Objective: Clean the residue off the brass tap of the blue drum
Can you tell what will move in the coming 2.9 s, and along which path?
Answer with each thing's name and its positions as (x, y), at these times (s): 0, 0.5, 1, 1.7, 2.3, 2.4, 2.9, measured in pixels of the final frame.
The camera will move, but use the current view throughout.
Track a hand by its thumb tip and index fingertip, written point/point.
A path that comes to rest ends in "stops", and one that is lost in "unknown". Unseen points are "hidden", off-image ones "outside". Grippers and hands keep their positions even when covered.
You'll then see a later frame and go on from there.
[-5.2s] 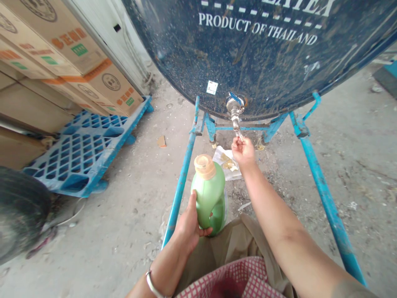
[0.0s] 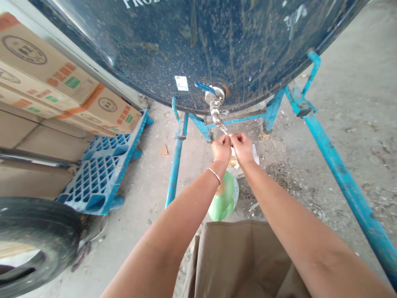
left hand: (228, 136)/(231, 143) (229, 142)/(232, 144) (230, 142)/(232, 137) (227, 133)/(227, 134) (227, 136)/(227, 136) (228, 137)/(228, 138) (232, 140)/(233, 143)
right hand: (230, 135)/(236, 138) (224, 133)/(226, 137) (228, 133)/(229, 139) (228, 134)/(229, 141) (227, 137)/(228, 131) (224, 135)/(227, 135) (230, 136)/(232, 140)

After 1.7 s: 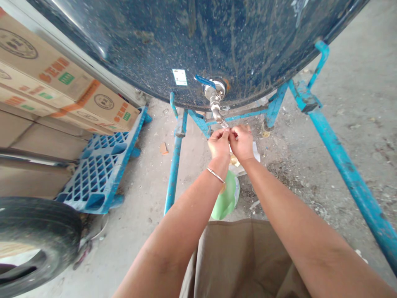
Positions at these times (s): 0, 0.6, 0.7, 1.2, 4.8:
left hand: (228, 130)/(228, 131) (229, 133)/(229, 133) (229, 134)/(229, 135) (234, 138)/(235, 141) (209, 186)/(210, 204)
right hand: (229, 131)/(231, 139) (229, 134)/(229, 128) (225, 132)/(229, 132) (231, 133)/(234, 137) (217, 176)/(228, 168)

